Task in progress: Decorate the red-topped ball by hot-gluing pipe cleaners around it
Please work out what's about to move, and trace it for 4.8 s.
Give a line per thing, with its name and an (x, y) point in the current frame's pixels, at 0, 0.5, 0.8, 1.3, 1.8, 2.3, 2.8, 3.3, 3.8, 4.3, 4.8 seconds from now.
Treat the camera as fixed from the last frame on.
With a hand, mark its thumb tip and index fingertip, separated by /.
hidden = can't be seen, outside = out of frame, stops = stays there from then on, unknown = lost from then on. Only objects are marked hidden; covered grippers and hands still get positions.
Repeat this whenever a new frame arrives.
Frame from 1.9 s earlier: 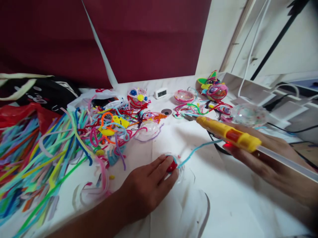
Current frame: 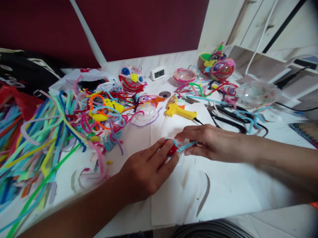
red-topped clear ball: (173, 151) (175, 152) (174, 152) (175, 150) (178, 149) (177, 149) (178, 150) stops
light blue pipe cleaner: (187, 146) (190, 150) (182, 146) (184, 145) (192, 155) (191, 152) (184, 148) (185, 143) (187, 142) (185, 145) (185, 147)
left hand: (168, 165)/(179, 156) (170, 170)/(179, 158) (172, 170)/(179, 158) (172, 168)/(180, 160) (169, 165)/(180, 162) (169, 166)/(177, 164) (169, 165)/(177, 164) (169, 166)/(179, 165) (177, 167)/(181, 160) (183, 158)/(179, 151) (185, 160)/(176, 134)
right hand: (185, 153)/(177, 146) (185, 155)/(179, 151) (182, 150)/(175, 141) (183, 152)/(172, 137) (186, 157)/(182, 140) (191, 155)/(187, 151) (190, 150)/(185, 149) (186, 146)/(184, 146) stops

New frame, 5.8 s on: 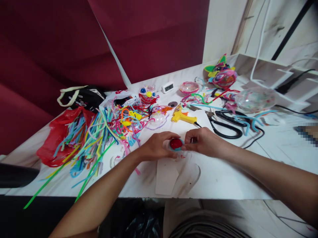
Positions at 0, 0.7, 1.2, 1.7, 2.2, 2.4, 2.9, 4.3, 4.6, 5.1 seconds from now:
left hand: (178, 158)/(180, 139) (177, 152)/(181, 137) (176, 150)/(181, 138) (181, 155)/(179, 142) (176, 159)/(174, 137) (174, 160)/(176, 142) (175, 156)/(178, 145) (172, 161)/(177, 154) (170, 164)/(177, 155) (169, 163)/(177, 157)
right hand: (183, 148)/(189, 148) (186, 146)/(186, 149) (184, 145)/(185, 146) (183, 146)/(185, 144) (181, 151)/(183, 149) (180, 155)/(183, 154) (181, 156)/(182, 156) (179, 155)/(183, 157) stops

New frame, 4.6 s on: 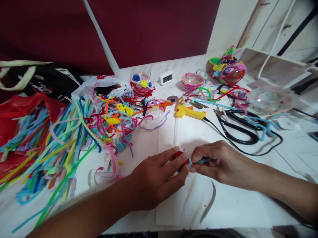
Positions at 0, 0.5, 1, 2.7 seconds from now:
yellow hot glue gun: (187, 112) (187, 112) (187, 112) (204, 58)
red-topped clear ball: (182, 161) (184, 163) (184, 163) (183, 168)
light blue pipe cleaner: (198, 161) (200, 160) (197, 160) (209, 173)
right hand: (191, 169)/(196, 170) (194, 166)/(193, 168) (195, 165)/(191, 166) (213, 74)/(207, 64)

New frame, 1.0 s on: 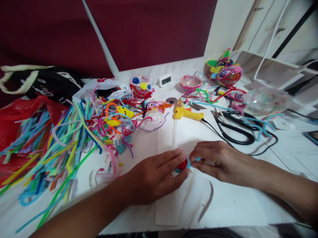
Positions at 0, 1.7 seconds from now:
yellow hot glue gun: (185, 113) (199, 63)
light blue pipe cleaner: (195, 161) (206, 173)
right hand: (193, 166)/(189, 166) (209, 77)/(203, 68)

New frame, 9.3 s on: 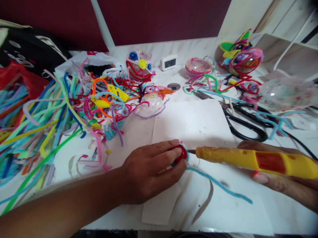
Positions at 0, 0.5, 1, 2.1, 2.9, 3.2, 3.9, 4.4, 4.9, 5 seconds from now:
yellow hot glue gun: hidden (259, 145) (249, 107) (190, 109) stops
light blue pipe cleaner: (218, 184) (218, 184) (218, 184) (204, 175) (194, 151) (189, 157) (187, 158) (183, 166) stops
left hand: (179, 171)/(186, 166) (177, 172)/(185, 167) (176, 175)/(186, 167) (176, 176)/(187, 168) (177, 174)/(186, 167) (177, 174)/(187, 168) (179, 175)/(185, 167) (177, 169)/(173, 159) (182, 172)/(176, 158) (182, 170)/(177, 157)

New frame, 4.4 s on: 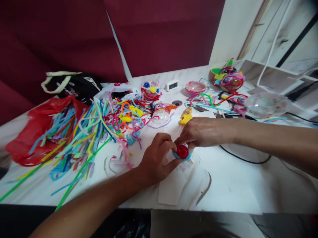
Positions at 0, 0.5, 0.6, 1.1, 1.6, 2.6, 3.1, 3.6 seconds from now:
red-topped clear ball: (182, 153) (183, 155) (183, 155) (182, 154) (186, 153) (189, 153) stops
light blue pipe cleaner: (186, 159) (185, 161) (186, 159) (179, 159) (184, 160) (198, 156) (196, 152) (197, 148)
left hand: (181, 159)/(178, 151) (186, 163)/(181, 153) (186, 161)/(181, 152) (187, 162)/(179, 148) (193, 170)/(186, 145) (188, 162)/(198, 145) (189, 160)/(198, 146) (189, 159)/(194, 148)
right hand: (187, 148)/(181, 151) (188, 150)/(183, 151) (189, 150)/(184, 151) (189, 151)/(184, 150) (193, 153)/(189, 150) (198, 160)/(197, 156) (200, 157)/(198, 156) (198, 154)/(193, 149)

